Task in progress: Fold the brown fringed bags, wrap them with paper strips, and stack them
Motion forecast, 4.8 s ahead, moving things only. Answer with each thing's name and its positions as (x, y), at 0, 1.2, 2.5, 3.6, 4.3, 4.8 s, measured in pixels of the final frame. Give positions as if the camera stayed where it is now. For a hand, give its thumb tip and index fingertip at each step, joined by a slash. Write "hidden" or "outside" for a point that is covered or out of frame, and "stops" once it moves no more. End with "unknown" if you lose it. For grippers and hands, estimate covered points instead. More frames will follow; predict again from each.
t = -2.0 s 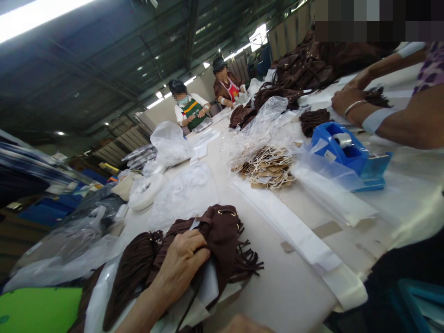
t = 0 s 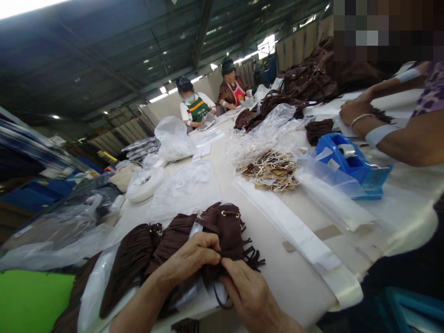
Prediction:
brown fringed bag: (201, 250) (201, 252) (202, 262) (205, 259) (199, 261) (195, 265)
left hand: (218, 262)/(218, 261) (236, 208)/(233, 211) (221, 201)/(217, 207) (221, 202)/(218, 210) (219, 202)/(217, 209) (205, 195)/(208, 194)
right hand: (231, 277)/(220, 264) (217, 268)/(209, 270) unknown

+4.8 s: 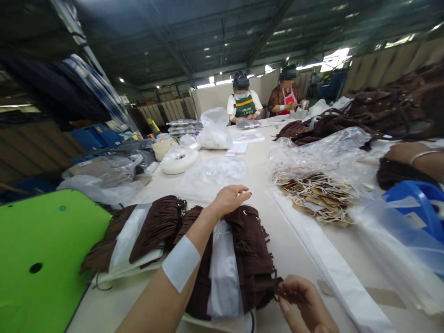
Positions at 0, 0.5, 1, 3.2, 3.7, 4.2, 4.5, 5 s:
brown fringed bag: (224, 257) (221, 260) (216, 259) (209, 252) (193, 248) (196, 242) (196, 248) (192, 251)
white translucent paper strip: (224, 268) (224, 268) (226, 256) (232, 245) stops
left hand: (248, 193)/(248, 193) (211, 324)/(209, 285) (244, 319)/(250, 310) (180, 280)/(186, 261) (186, 265)/(185, 271) (177, 277)/(179, 287) (180, 277)/(180, 275) (172, 282)/(178, 285)

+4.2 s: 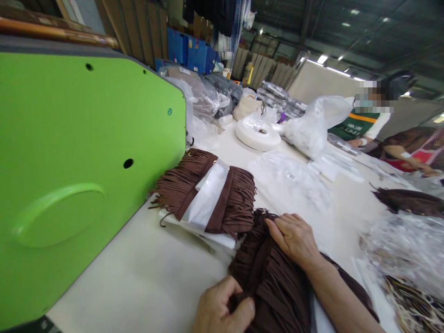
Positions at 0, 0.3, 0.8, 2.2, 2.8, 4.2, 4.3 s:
brown fringed bag: (291, 282) (293, 294) (288, 295) outside outside outside outside
white translucent paper strip: (321, 314) (321, 314) (321, 314) outside (313, 331) (313, 320) (311, 319)
left hand: (249, 302)/(243, 313) (262, 317)/(259, 309) (251, 316)/(249, 318) (348, 332)/outside outside outside/(342, 308) outside/(341, 306)
right hand: (267, 221)/(276, 236) (269, 221)/(276, 235) (275, 223)/(283, 241) outside outside/(360, 319) (376, 318)/(346, 296) (369, 316)/(339, 294)

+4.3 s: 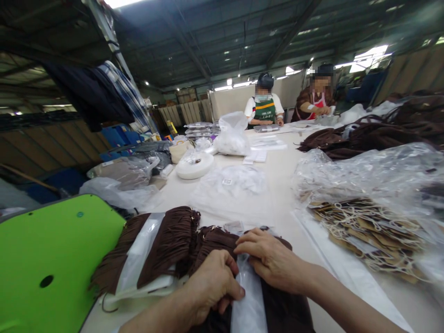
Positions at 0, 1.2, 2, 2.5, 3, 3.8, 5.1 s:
brown fringed bag: (246, 289) (251, 284) stops
left hand: (239, 295)/(237, 269) (242, 289)/(240, 278) (247, 280)/(240, 277) (243, 285)/(238, 281) (247, 280)/(239, 282) (259, 289)/(252, 287) (257, 279)/(249, 277)
right hand: (255, 261)/(233, 261) (252, 274)/(237, 264) (244, 277)/(235, 263) (243, 276)/(237, 262) (242, 275)/(236, 262) (257, 266)/(240, 256) (256, 272)/(256, 280)

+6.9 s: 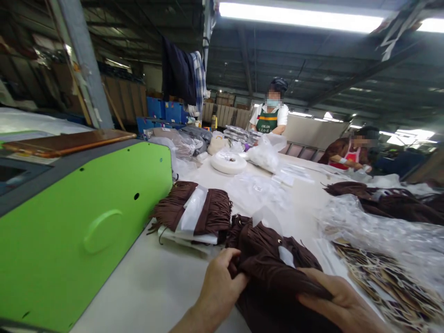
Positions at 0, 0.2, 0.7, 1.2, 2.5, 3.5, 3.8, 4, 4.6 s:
brown fringed bag: (279, 276) (274, 275) (283, 294) (293, 300) (296, 301) (291, 296) (298, 298) (291, 293) (297, 296)
white translucent paper strip: (287, 256) (286, 257) (301, 267) (308, 272) (299, 241) (292, 240) (296, 235) (288, 233) (289, 237)
left hand: (246, 275)/(245, 259) (243, 281)/(248, 269) (249, 279)/(250, 276) (255, 274)/(256, 254) (274, 259)/(258, 253) (259, 274)/(252, 271) (261, 270)/(251, 264) (260, 274)/(249, 264) (268, 291)/(263, 267)
right hand: (297, 293)/(286, 285) (299, 314)/(284, 282) (331, 327)/(327, 315) outside/(344, 305) outside (347, 313)/(328, 299) outside/(343, 306) (355, 327)/(333, 298) (346, 308)/(333, 293)

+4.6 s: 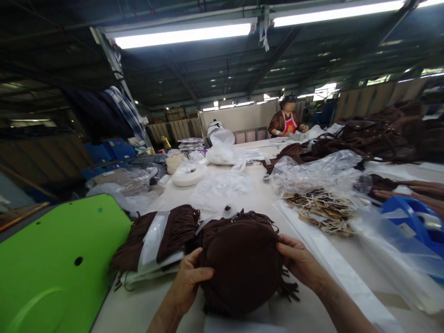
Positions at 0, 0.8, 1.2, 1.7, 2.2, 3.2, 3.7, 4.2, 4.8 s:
brown fringed bag: (241, 262) (239, 265) (236, 256) (236, 253) (235, 256) (235, 254) (231, 251) (234, 242) (236, 245)
white translucent paper strip: (229, 219) (231, 224) (230, 220) (225, 235) (226, 233) (219, 243) (216, 250) (219, 243) (219, 234)
left hand: (214, 273)/(214, 255) (211, 285)/(206, 269) (206, 269)/(202, 276) (201, 277)/(205, 283) (198, 278)/(206, 275) (207, 261)/(210, 264) (201, 260)/(202, 263) (223, 291)/(226, 278) (229, 278)/(238, 263)
right hand: (274, 248)/(269, 243) (271, 266)/(269, 250) (270, 267)/(273, 260) (269, 270)/(268, 271) (234, 284)/(234, 264) (238, 302)/(224, 289) (242, 291)/(229, 282) (241, 291)/(227, 280) (253, 278)/(250, 279)

